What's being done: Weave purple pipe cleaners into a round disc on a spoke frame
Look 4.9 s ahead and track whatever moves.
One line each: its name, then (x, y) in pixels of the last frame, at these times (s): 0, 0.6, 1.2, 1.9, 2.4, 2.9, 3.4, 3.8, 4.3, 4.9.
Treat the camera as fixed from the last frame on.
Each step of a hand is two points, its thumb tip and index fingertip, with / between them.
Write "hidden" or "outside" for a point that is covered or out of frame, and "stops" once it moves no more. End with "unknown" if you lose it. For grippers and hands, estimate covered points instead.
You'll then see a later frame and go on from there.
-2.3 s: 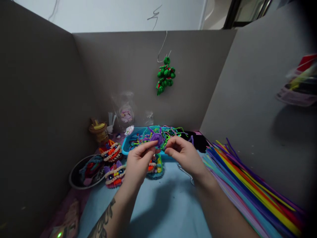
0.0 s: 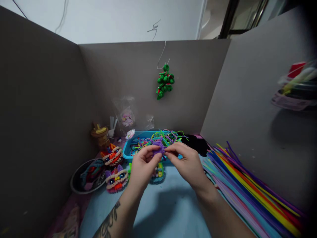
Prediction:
left hand: (162, 154)/(159, 149) (162, 155)/(160, 150) (162, 157)/(162, 152) (158, 158)/(160, 150) (160, 155)/(160, 148) (160, 153)/(157, 146) (159, 152)/(155, 147) (161, 154)/(158, 147) (164, 159)/(164, 153) (158, 156)/(160, 148)
right hand: (167, 152)/(165, 154) (164, 154)/(160, 155) (162, 157)/(163, 158) (160, 157)/(161, 154) (165, 151)/(163, 154) (165, 152)/(162, 153) (165, 154)/(158, 154) (167, 154)/(165, 153) (172, 156)/(166, 156) (167, 155)/(161, 156)

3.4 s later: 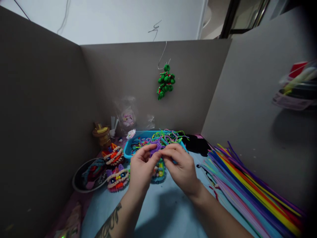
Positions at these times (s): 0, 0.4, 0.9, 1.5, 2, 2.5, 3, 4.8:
left hand: (160, 152)/(156, 147) (161, 154)/(158, 146) (164, 158)/(165, 153) (158, 156)/(161, 148) (155, 155)/(157, 148) (154, 155)/(159, 151) (159, 151)/(151, 148) (162, 154)/(154, 147)
right hand: (166, 154)/(159, 154) (168, 153)/(166, 152) (172, 156)/(166, 155) (168, 155)/(162, 156) (165, 155)/(161, 154) (165, 152)/(164, 155) (165, 149)/(163, 153) unknown

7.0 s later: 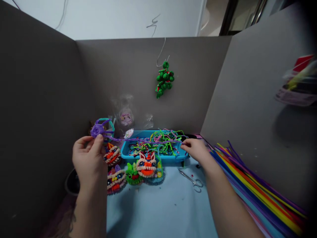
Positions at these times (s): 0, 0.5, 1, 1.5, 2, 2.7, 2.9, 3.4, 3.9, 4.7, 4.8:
purple pipe cleaner disc on spoke frame: (99, 130) (142, 137) (157, 142) (157, 142) (156, 141) (150, 139) (147, 137) (148, 139) (149, 139) (154, 141) (158, 143)
left hand: (103, 136)/(91, 138) (142, 142)/(139, 136) (157, 149)/(154, 142) (156, 149)/(154, 142) (154, 148)/(151, 141) (151, 146)/(146, 139) (148, 145)/(142, 138) (149, 145)/(142, 140) (150, 145)/(143, 140) (154, 148)/(148, 142) (158, 150)/(152, 143)
right hand: (182, 146)/(182, 148) (172, 140)/(172, 137) (169, 144)/(168, 145) (160, 160)/(160, 153) (158, 154)/(158, 149) (158, 156)/(153, 159) (150, 169)/(149, 173) (152, 181)/(150, 180) (170, 141)/(172, 141) (171, 145)/(171, 145) (169, 148)/(168, 149)

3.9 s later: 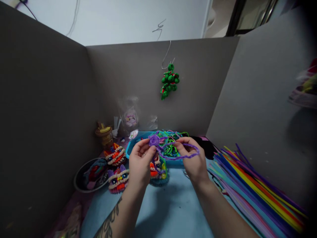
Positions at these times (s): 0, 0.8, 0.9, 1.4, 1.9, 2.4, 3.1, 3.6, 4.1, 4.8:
purple pipe cleaner disc on spoke frame: (155, 140) (160, 143) (163, 144) (164, 145) (164, 146) (163, 146) (159, 145) (156, 144) (157, 145) (164, 145)
left hand: (155, 146)/(148, 141) (160, 150)/(154, 143) (163, 152)/(157, 144) (165, 154)/(158, 145) (164, 153)/(157, 144) (163, 154)/(157, 144) (160, 151)/(153, 143) (158, 149)/(150, 142) (159, 150)/(151, 144) (165, 154)/(158, 143)
right hand: (176, 143)/(177, 143) (177, 147)/(176, 146) (174, 150)/(174, 150) (168, 152)/(168, 152) (171, 151)/(169, 152) (169, 152)/(168, 153) (173, 153)/(169, 149) (170, 153)/(167, 150) (171, 152)/(167, 148) (173, 149)/(170, 151)

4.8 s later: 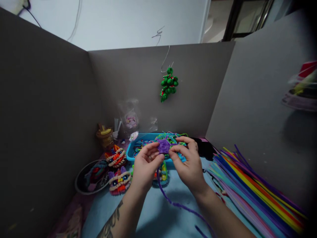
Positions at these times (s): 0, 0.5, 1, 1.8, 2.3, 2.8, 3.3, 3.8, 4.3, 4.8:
purple pipe cleaner disc on spoke frame: (164, 146) (161, 148) (162, 149) (163, 147) (165, 148) (153, 144) (150, 145) (159, 145) (163, 146) (163, 147)
left hand: (165, 155)/(158, 145) (161, 152)/(155, 147) (164, 153)/(162, 150) (164, 154)/(161, 148) (164, 155)/(163, 150) (154, 150)/(151, 144) (153, 148)/(149, 146) (158, 150)/(155, 146) (163, 155)/(160, 149) (163, 154)/(160, 148)
right hand: (173, 150)/(170, 152) (170, 153)/(167, 155) (171, 150)/(169, 152) (169, 151)/(167, 151) (168, 152)/(168, 157) (160, 165)/(156, 157) (167, 163)/(165, 167) (164, 160)/(161, 150) (168, 150)/(171, 155) (170, 148)/(173, 142)

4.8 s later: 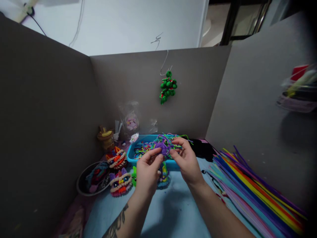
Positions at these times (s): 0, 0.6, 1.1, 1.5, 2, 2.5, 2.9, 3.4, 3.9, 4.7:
purple pipe cleaner disc on spoke frame: (163, 148) (162, 150) (164, 151) (165, 147) (160, 148) (161, 146) (162, 147) (153, 145) (160, 146) (163, 147)
left hand: (163, 155)/(160, 150) (165, 157)/(163, 153) (165, 158)/(164, 152) (163, 158)/(160, 153) (161, 157)/(161, 150) (162, 159)/(166, 153) (163, 159)/(166, 153) (156, 154)/(155, 147) (161, 154)/(159, 148) (165, 158)/(164, 153)
right hand: (170, 150)/(172, 143) (173, 152)/(170, 154) (170, 154)/(170, 156) (171, 151)/(172, 156) (168, 152)/(168, 153) (169, 155)/(165, 159) (170, 155)/(166, 156) (182, 148)/(176, 150) (172, 149)/(173, 150) (167, 150)/(168, 157)

